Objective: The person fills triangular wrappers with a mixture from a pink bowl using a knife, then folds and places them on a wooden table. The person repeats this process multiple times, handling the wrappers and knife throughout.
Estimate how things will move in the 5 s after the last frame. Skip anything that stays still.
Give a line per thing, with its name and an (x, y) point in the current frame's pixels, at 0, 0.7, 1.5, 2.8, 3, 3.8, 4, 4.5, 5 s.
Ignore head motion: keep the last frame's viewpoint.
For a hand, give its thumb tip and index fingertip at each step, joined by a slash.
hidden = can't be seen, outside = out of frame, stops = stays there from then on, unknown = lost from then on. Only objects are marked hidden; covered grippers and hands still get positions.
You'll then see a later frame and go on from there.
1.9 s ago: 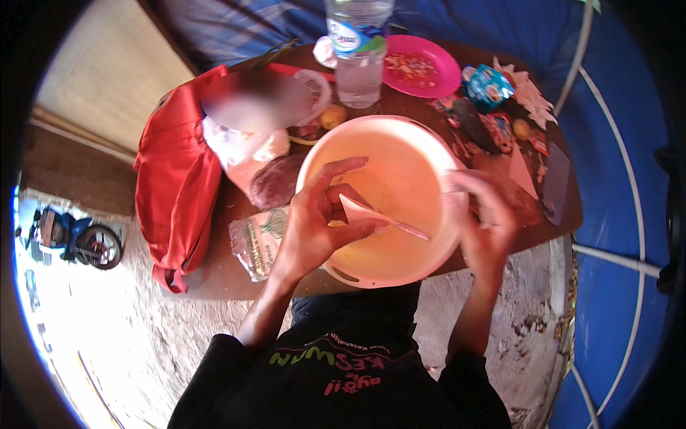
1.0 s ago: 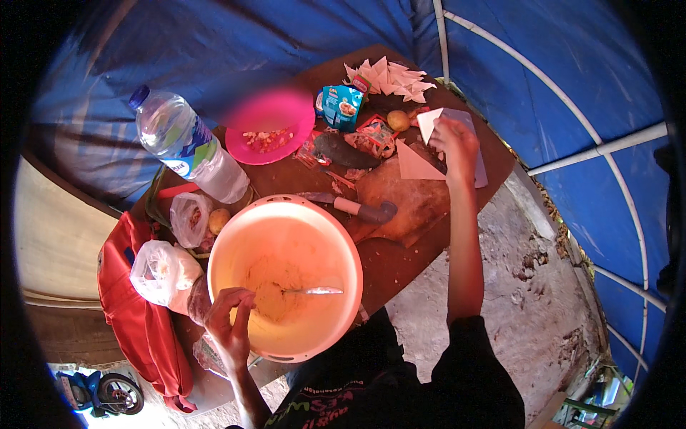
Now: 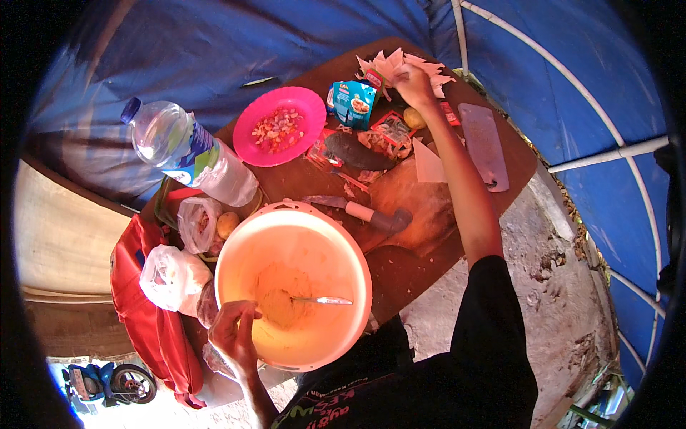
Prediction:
flat triangular wrapper: (428, 165) (431, 160) (436, 158) (237, 300) (257, 297) (285, 293) (268, 294) (289, 297) (305, 302)
left hand: (250, 309)/(251, 309) (168, 312)/(186, 331) (216, 302)/(198, 288) (235, 325)/(238, 272) (231, 321)/(245, 271) (248, 297)/(262, 287) (240, 292)/(254, 284) (261, 294)/(272, 283) (308, 311)/(302, 296)
right hand: (391, 77)/(392, 73) (429, 176)/(450, 162) (436, 166)/(439, 165) (286, 314)/(291, 305) (285, 316)/(287, 301) (338, 273)/(337, 266) (351, 264)/(348, 235) (333, 317)/(317, 281) (376, 225)/(365, 204)

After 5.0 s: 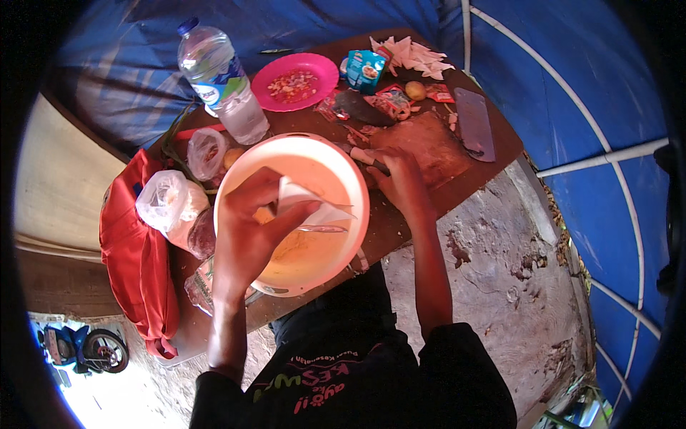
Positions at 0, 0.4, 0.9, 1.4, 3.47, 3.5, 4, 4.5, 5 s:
flat triangular wrapper: (309, 205) (442, 164) (421, 153) (429, 153) (437, 154) (437, 153) (433, 154) (436, 157) (439, 155)
knife with pink and grey handle: (363, 157) (478, 216) (446, 199) (449, 188) (434, 182) (433, 182) (432, 176) (440, 176) (439, 178)
left hand: (313, 205)/(310, 191) (447, 156)/(434, 143) (415, 144)/(401, 137) (415, 164)/(399, 137) (423, 169)/(414, 146) (422, 169)/(414, 146) (404, 166)/(416, 144) (405, 172)/(418, 150) (413, 168)/(420, 150)
right hand: (374, 170)/(367, 149) (478, 226)/(477, 218) (448, 211)/(450, 200) (448, 196)/(453, 185) (437, 192)/(441, 177) (436, 191)/(440, 176) (434, 182)/(434, 164) stops

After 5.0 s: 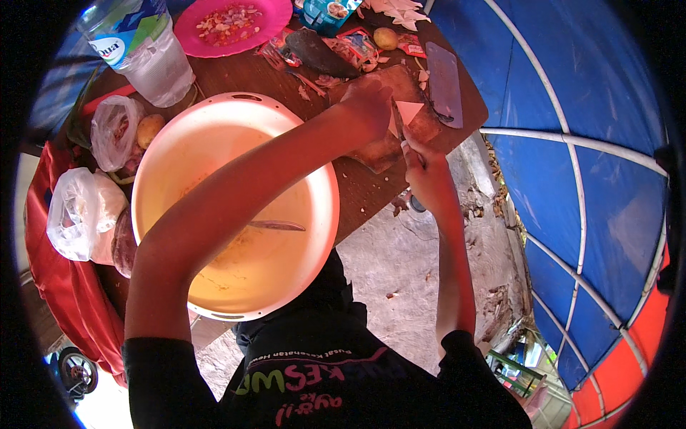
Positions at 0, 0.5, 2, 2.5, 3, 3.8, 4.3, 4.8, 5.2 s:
flat triangular wrapper: (403, 114) (399, 116) (400, 114) (390, 111) (413, 117) (383, 109) (384, 111) (393, 88) (222, 108)
knife with pink and grey handle: (404, 142) (398, 145) (397, 141) (422, 111) (416, 75) stops
left hand: (371, 126)/(380, 105) (368, 124)/(379, 104) (368, 121)/(378, 100) (361, 118)/(375, 100) (386, 146)/(411, 133) (373, 126)/(386, 95) (373, 112)/(382, 104) (385, 90)/(382, 81) (202, 99)/(215, 81)
right hand: (405, 147)/(403, 127) (401, 155)/(404, 132) (399, 146)/(399, 126) (425, 114)/(423, 110) (437, 76)/(445, 60) (436, 205)/(429, 195) (419, 191)/(410, 182) (406, 179)/(399, 169) (328, 184)/(328, 171)

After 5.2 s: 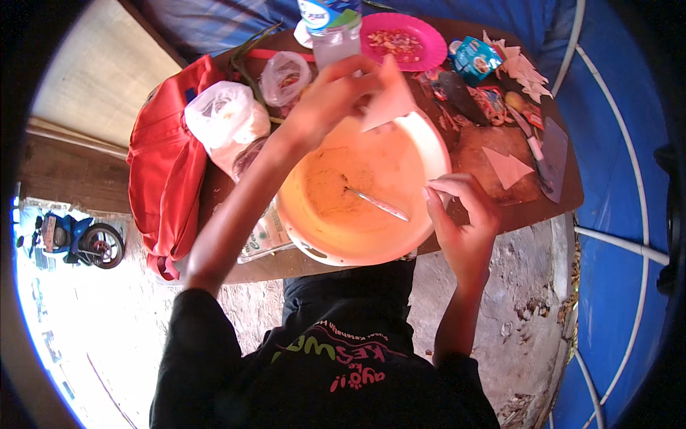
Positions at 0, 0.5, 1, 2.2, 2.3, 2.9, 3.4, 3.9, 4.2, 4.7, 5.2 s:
flat triangular wrapper: (390, 99) (299, 154) (288, 152) (293, 150) (293, 148) (313, 142) (306, 143) (293, 126) (300, 130) (296, 131) (289, 130)
knife with pink and grey handle: (534, 146) (535, 144) (477, 144) (360, 206) (359, 199) (404, 176) (390, 179) (408, 195) (400, 214) (398, 216) (366, 218)
left hand: (381, 85)/(390, 79) (283, 148)/(292, 143) (267, 144)/(282, 149) (277, 142)/(291, 143) (275, 142)/(290, 141) (291, 137)/(304, 139) (294, 150)/(314, 147) (272, 134)/(291, 131) (281, 135)/(295, 132) (276, 137)/(290, 131) (267, 141)/(284, 135)
right hand: (444, 188)/(449, 177) (533, 152)/(540, 142) (484, 166)/(482, 140) (370, 197)/(365, 204) (371, 186)/(367, 196) (412, 186)/(406, 179) (402, 199)/(401, 169) (415, 206)/(418, 182) (411, 219)/(413, 208) (411, 219)/(414, 214) (375, 221)/(376, 220)

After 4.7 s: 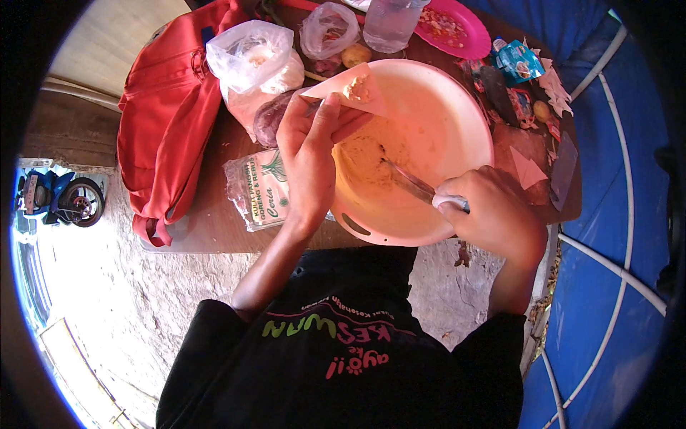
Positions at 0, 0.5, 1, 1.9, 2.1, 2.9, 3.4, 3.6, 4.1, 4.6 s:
flat triangular wrapper: (354, 90) (347, 87) (334, 91) (318, 86) (331, 85) (328, 87) (379, 130) (386, 151) (381, 155) (352, 100)
knife with pink and grey handle: (437, 199) (403, 196) (454, 162) (452, 170) (419, 186) (408, 198) (472, 164) (460, 155) (474, 144) (411, 183)
left hand: (330, 92)/(343, 88) (319, 94)/(338, 91) (297, 94)/(325, 81) (284, 92)/(320, 77) (294, 86)/(322, 73) (300, 90)/(327, 77) (356, 120)/(379, 111) (366, 133)/(389, 127) (356, 137)/(382, 133) (327, 94)/(349, 88)
right hand: (450, 205)/(451, 201) (414, 201)/(410, 199) (461, 175)/(449, 164) (458, 183)/(457, 161) (430, 192)/(428, 176) (418, 200)/(410, 194) (480, 184)/(477, 154) (472, 172)/(468, 143) (487, 162)/(480, 134) (423, 191)/(422, 181)

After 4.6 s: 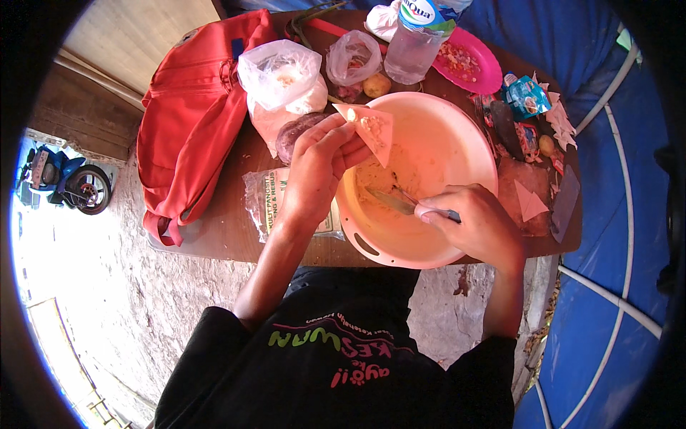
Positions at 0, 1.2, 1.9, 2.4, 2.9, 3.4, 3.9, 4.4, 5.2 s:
flat triangular wrapper: (372, 129) (377, 145) (391, 165) (392, 169) (383, 151) (386, 145) (377, 135) (356, 134) (388, 168)
knife with pink and grey handle: (419, 210) (456, 182) (459, 176) (464, 176) (472, 179) (442, 190) (468, 198) (416, 221) (462, 175)
left hand: (350, 121)/(370, 117) (347, 133)/(376, 128) (366, 149)/(388, 141) (366, 155)/(390, 149) (355, 143)/(378, 138) (358, 145)/(381, 135) (352, 135)/(371, 123) (331, 136)/(350, 119) (366, 157)/(382, 148)
right hand: (430, 218)/(429, 209) (464, 199)/(466, 177) (466, 191)/(468, 173) (468, 192)/(471, 174) (472, 195)/(479, 178) (446, 206)/(451, 188) (470, 212)/(479, 194) (428, 227)/(425, 218) (472, 198)/(470, 174)

